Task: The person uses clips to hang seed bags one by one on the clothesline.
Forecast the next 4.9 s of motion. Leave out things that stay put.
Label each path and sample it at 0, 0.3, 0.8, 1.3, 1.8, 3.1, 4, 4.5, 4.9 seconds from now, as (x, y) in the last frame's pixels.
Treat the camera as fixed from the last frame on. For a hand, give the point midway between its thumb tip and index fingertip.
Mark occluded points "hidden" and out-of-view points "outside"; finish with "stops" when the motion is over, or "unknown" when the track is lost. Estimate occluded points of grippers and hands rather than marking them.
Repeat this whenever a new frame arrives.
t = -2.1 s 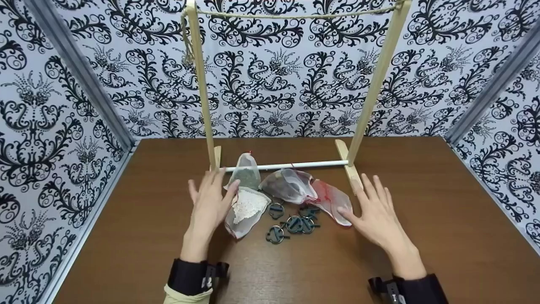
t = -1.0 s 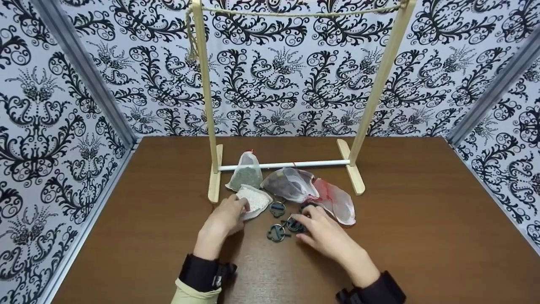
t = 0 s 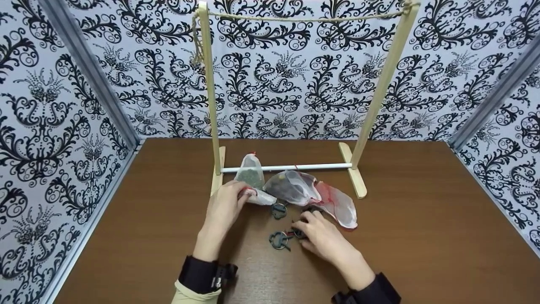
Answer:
mesh bag of white seeds: (260, 198) (259, 198) (255, 199) (257, 194) (266, 196) (258, 122) (251, 61) (256, 61) (257, 68)
dark green ring clip: (299, 232) (301, 230) (308, 222) (309, 217) (310, 211) (296, 107) (267, 15) (264, 25) (264, 40)
left hand: (252, 195) (250, 192) (248, 188) (249, 185) (259, 185) (253, 102) (238, 37) (243, 34) (247, 42)
right hand: (300, 235) (302, 230) (304, 221) (311, 215) (310, 209) (303, 105) (275, 13) (269, 21) (268, 33)

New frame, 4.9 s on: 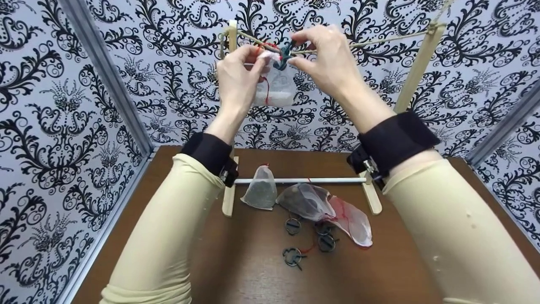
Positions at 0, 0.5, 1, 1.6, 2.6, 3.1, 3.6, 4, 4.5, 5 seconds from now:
mesh bag of white seeds: (275, 83) (283, 93) (294, 95) stops
mesh bag of green seeds: (261, 190) (261, 190) (261, 190) (268, 183) (259, 204) (264, 213) (268, 214) (270, 203) (272, 206) (292, 189)
dark green ring clip: (293, 258) (293, 258) (293, 258) (293, 257) (300, 251) (307, 244) (312, 227) (316, 217) (320, 212) (328, 184)
left hand: (269, 59) (266, 69) (264, 102) (275, 195) (257, 208) (261, 207) (267, 195) (268, 187) (272, 192) (294, 171)
right hand: (291, 52) (293, 66) (291, 174) (299, 254) (310, 249) (319, 243) (322, 226) (327, 221) (330, 215) (338, 185)

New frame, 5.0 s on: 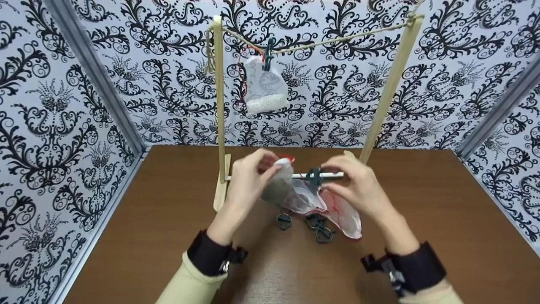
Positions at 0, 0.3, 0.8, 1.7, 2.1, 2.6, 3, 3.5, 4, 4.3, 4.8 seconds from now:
mesh bag of green seeds: (278, 182) (287, 155) (293, 108) (296, 84) (299, 83) (298, 94) (303, 102) (302, 96) stops
mesh bag of dark brown seeds: (292, 198) (292, 198) (292, 198) (292, 198) (292, 198) (292, 198) (292, 198) (292, 198) (292, 198) (287, 188) (281, 188)
dark green ring clip: (315, 177) (321, 137) (332, 74) (315, 47) (309, 52) (307, 63) stops
left hand: (281, 164) (294, 133) (293, 79) (291, 49) (298, 49) (297, 64) (302, 74) (297, 128) (291, 204) (292, 217) (289, 211)
right hand: (325, 178) (333, 139) (347, 70) (326, 42) (318, 45) (314, 61) (314, 67) (324, 108) (310, 191) (303, 232) (290, 239)

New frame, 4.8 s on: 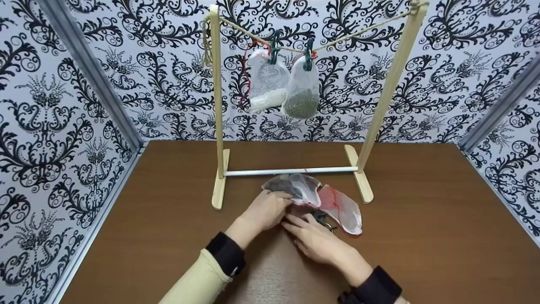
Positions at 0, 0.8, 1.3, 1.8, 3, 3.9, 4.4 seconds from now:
mesh bag of dark brown seeds: (279, 186) (265, 191) (265, 194) (266, 193) (265, 199) (258, 199) (244, 181)
greyish mesh seed bag: (305, 190) (305, 190) (305, 190) (305, 190) (305, 190) (299, 187) (297, 182)
dark green ring clip: hidden (299, 239) (295, 245) (297, 249) (312, 226) (317, 209) (315, 173)
left hand: (289, 207) (263, 214) (269, 211) (265, 205) (261, 193) (251, 184) (241, 166)
right hand: (290, 235) (303, 238) (302, 244) (309, 249) (321, 227) (329, 212) (326, 178)

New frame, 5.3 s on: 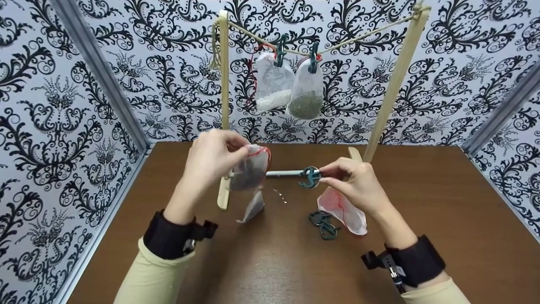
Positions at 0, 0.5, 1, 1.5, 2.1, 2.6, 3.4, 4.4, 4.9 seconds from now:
mesh bag of dark brown seeds: (250, 169) (275, 172) (247, 173) (246, 165) (245, 141) (237, 107) (250, 75) (249, 88) (251, 78)
greyish mesh seed bag: (254, 207) (287, 196) (292, 201) (308, 197) (312, 219) stops
dark green ring clip: (310, 177) (283, 211) (298, 195) (311, 184) (305, 142) (285, 99) (271, 35) (258, 48) (257, 45)
left hand: (252, 150) (274, 153) (260, 153) (245, 146) (241, 119) (234, 80) (243, 45) (243, 56) (252, 76)
right hand: (321, 179) (296, 207) (307, 196) (319, 183) (314, 144) (299, 99) (280, 30) (261, 42) (282, 52)

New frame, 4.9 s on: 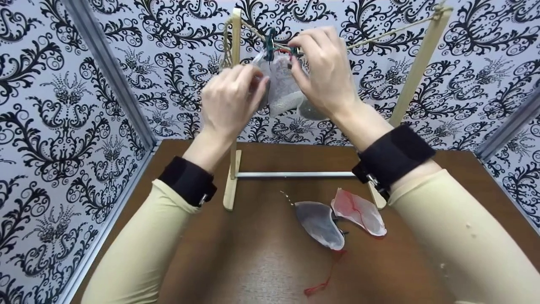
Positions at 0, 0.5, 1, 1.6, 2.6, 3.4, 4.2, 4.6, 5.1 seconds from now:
greyish mesh seed bag: (320, 224) (320, 224) (320, 224) (317, 219) (304, 206) (318, 206) (349, 126) (355, 88) (358, 79)
dark green ring clip: hidden hidden hidden (338, 240) (344, 222) (351, 200) (383, 90) (394, 48) (385, 38)
left hand: (263, 77) (294, 152) (318, 224) (310, 224) (295, 202) (306, 198) (335, 114) (341, 71) (345, 52)
right hand: (295, 52) (319, 118) (343, 227) (350, 243) (354, 224) (362, 204) (397, 91) (407, 46) (396, 29)

